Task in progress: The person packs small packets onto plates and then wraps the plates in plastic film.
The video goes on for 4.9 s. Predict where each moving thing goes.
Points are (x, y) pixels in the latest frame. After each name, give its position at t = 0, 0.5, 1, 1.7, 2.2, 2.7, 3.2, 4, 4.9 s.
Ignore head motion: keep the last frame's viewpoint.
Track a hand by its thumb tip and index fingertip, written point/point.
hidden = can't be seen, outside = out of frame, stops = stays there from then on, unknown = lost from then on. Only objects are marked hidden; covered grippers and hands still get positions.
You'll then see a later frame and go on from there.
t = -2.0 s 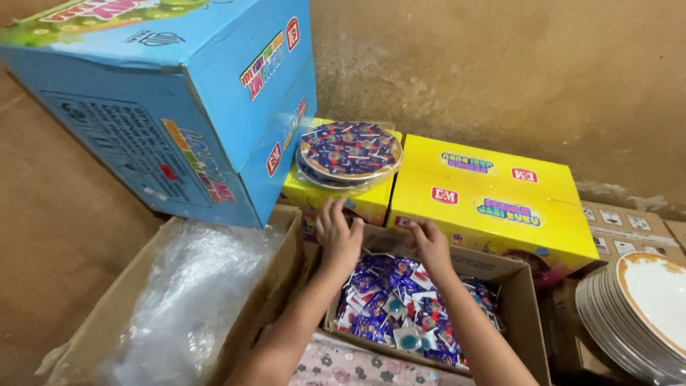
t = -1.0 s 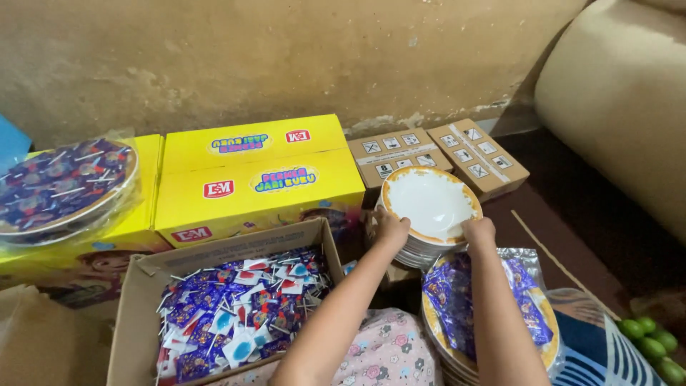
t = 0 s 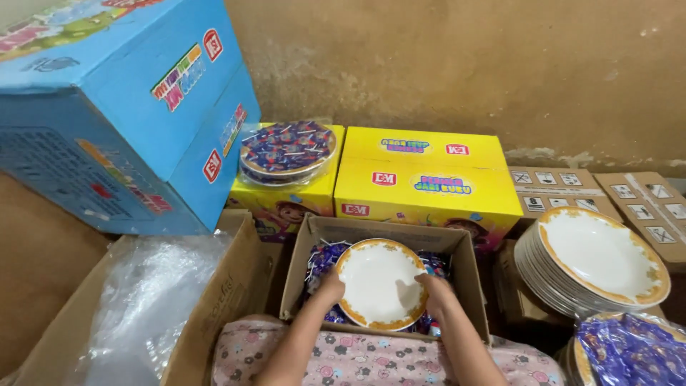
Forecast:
white plate with orange patterned rim: (382, 284) (399, 303) (399, 303) (399, 303) (399, 303) (399, 303) (399, 303) (395, 290) (419, 336)
clear plastic bag: hidden hidden hidden (193, 298) (196, 304) (302, 280) (389, 186) (399, 189) (397, 198)
left hand: (337, 283)/(336, 270) (283, 257)/(290, 241) (238, 315)/(230, 307) (208, 329)/(208, 330) (179, 326)/(201, 321) (276, 287)/(287, 298) (351, 261)/(320, 229) (360, 248)/(359, 235) (350, 235)/(347, 235)
right hand: (414, 275)/(416, 279) (372, 259)/(369, 245) (231, 320)/(220, 313) (265, 286)/(261, 280) (296, 244)/(290, 252) (374, 265)/(364, 226) (453, 236)/(450, 234) (421, 287)/(438, 284) (450, 293)/(447, 255)

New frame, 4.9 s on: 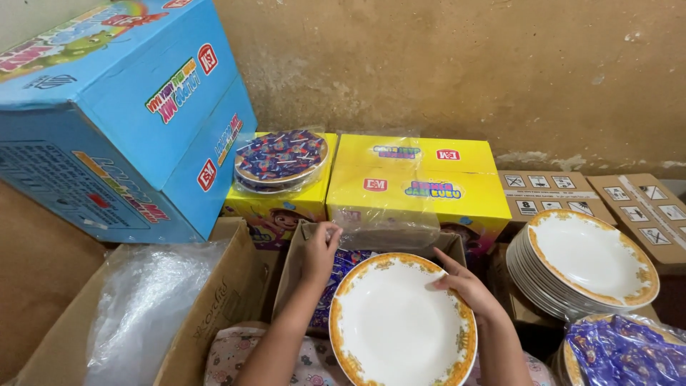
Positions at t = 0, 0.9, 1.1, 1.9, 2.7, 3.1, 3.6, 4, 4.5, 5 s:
white plate with orange patterned rim: (403, 323) (403, 301) (405, 290) (416, 242) (396, 197) (392, 198) (389, 197) (392, 199) (395, 196) (402, 187)
clear plastic bag: (384, 195) (385, 199) (388, 201) (406, 210) (394, 191) (390, 196) (392, 210) (401, 212) (397, 209) (402, 201)
left hand: (340, 232)/(338, 231) (339, 248)/(336, 240) (343, 247)/(339, 238) (371, 267)/(367, 268) (374, 238)/(387, 237) (361, 225)/(374, 228) (321, 238)/(327, 225) (336, 194)/(343, 209) (353, 203)/(354, 204) (388, 263)/(346, 220)
right hand: (433, 284)/(432, 249) (439, 275)/(432, 251) (444, 272)/(439, 251) (457, 256)/(464, 247) (416, 224)/(429, 213) (412, 239)/(409, 238) (446, 242)/(448, 228) (479, 201)/(469, 207) (417, 216)/(424, 219) (425, 256)/(453, 205)

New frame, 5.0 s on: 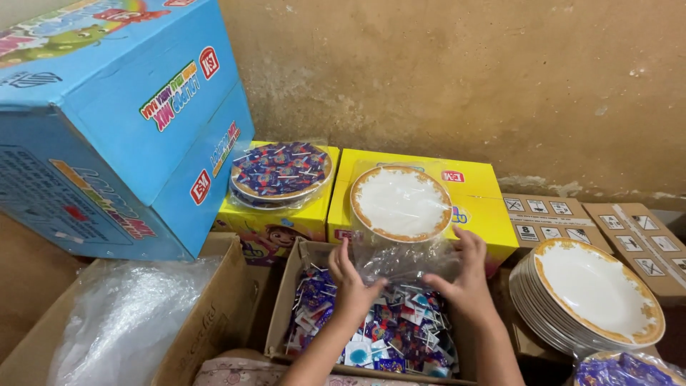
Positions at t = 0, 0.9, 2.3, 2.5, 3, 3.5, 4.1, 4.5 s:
white plate with orange patterned rim: (401, 204) (401, 204) (400, 217) (399, 226) (399, 220) (396, 224) (400, 227) (396, 232)
clear plastic bag: (401, 220) (404, 223) (399, 226) (397, 231) (398, 226) (395, 230) (399, 229) (395, 234)
left hand: (384, 282)/(342, 237) (359, 268)/(364, 266) (350, 233)/(350, 225) (336, 234)/(339, 233) (364, 259)/(348, 245) (349, 242)/(342, 237) (364, 257)/(347, 240) (342, 243)/(343, 241)
right hand: (424, 279)/(452, 227) (459, 266)/(462, 257) (431, 265)/(428, 254) (443, 264)/(441, 254) (432, 271)/(455, 256) (453, 264)/(457, 254) (442, 270)/(458, 252) (451, 268)/(451, 262)

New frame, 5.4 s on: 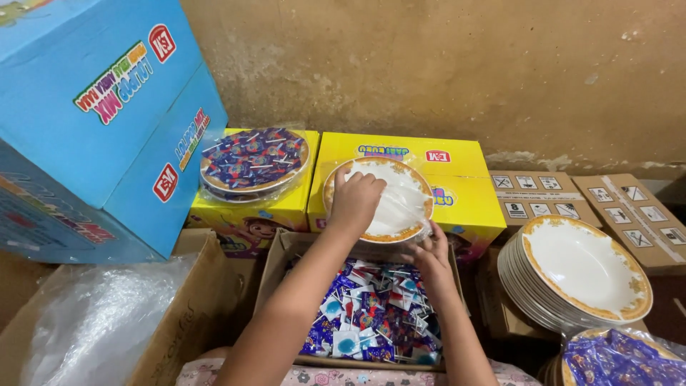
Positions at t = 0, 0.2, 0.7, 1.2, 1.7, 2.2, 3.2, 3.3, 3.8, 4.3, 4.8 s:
white plate with orange patterned rim: (379, 199) (369, 189) stops
clear plastic bag: (379, 203) (376, 204) (370, 191) stops
purple lollipop packet: hidden hidden hidden (369, 270) (372, 265) (373, 265) (372, 193) (371, 191) (372, 179) stops
left hand: (379, 192)/(381, 190) (383, 215)/(387, 194) (364, 312)/(370, 294) (347, 272)/(351, 266) (352, 271)/(354, 267) (355, 270)/(355, 268) (374, 209)/(370, 217) (378, 208)/(372, 213) (354, 300)/(354, 294) (312, 297)/(311, 297) (321, 272)/(322, 273)
right hand: (416, 248)/(431, 220) (425, 262)/(426, 241) (382, 307)/(382, 291) (383, 280)/(386, 274) (391, 267)/(389, 268) (393, 266)/(390, 267) (382, 271)/(380, 272) (381, 283)/(377, 281) (377, 324)/(377, 315) (381, 303)/(383, 299) (399, 284)/(399, 281)

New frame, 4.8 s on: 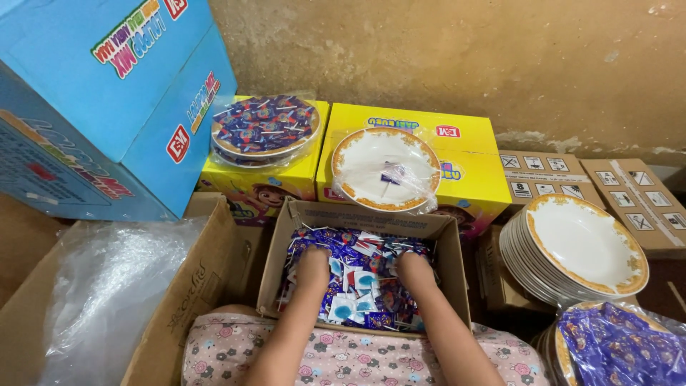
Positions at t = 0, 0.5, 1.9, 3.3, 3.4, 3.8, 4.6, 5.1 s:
purple lollipop packet: hidden hidden (380, 177) (386, 164) stops
purple lollipop packet: hidden hidden (404, 183) (418, 172) stops
left hand: (327, 258)/(327, 259) (340, 259)/(342, 258) (368, 214)/(372, 205) (354, 297)/(356, 298) (350, 296)/(348, 300) (332, 284)/(329, 277) (348, 325)/(357, 315) (351, 270)/(351, 265)
right hand: (406, 273)/(406, 270) (400, 268)/(402, 266) (379, 208)/(383, 198) (403, 297)/(400, 289) (401, 290)/(400, 290) (391, 283)/(393, 279) (398, 271)/(398, 275) (399, 268)/(398, 271)

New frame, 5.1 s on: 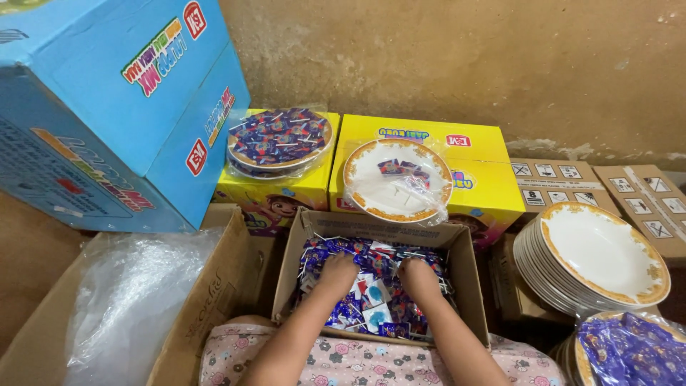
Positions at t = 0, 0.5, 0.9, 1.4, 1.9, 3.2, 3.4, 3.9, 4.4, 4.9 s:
purple lollipop packet: hidden hidden (411, 203) (396, 192) hidden (387, 189) stops
purple and white lollipop packet: hidden hidden hidden hidden hidden (386, 261) (380, 252) (406, 181) hidden hidden
blue lollipop in purple and white packet: hidden hidden hidden hidden hidden (361, 267) (358, 267) (355, 260) (340, 243) (418, 202)
left hand: (355, 275)/(356, 270) (368, 283)/(370, 282) (378, 212)/(383, 204) (392, 207)/(384, 197) (358, 255)/(362, 249) (362, 273)/(363, 258) (349, 260)/(350, 247) (351, 272)/(353, 257) (344, 251)/(346, 243) (352, 251)/(352, 238)
right hand: (403, 272)/(402, 275) (417, 274)/(414, 274) (428, 225)/(427, 225) (405, 208)/(410, 208) (366, 203)/(382, 192) (394, 269)/(393, 262) (396, 258)/(396, 254) (389, 197)/(396, 189) (361, 272)/(360, 271) (427, 223)/(428, 221)

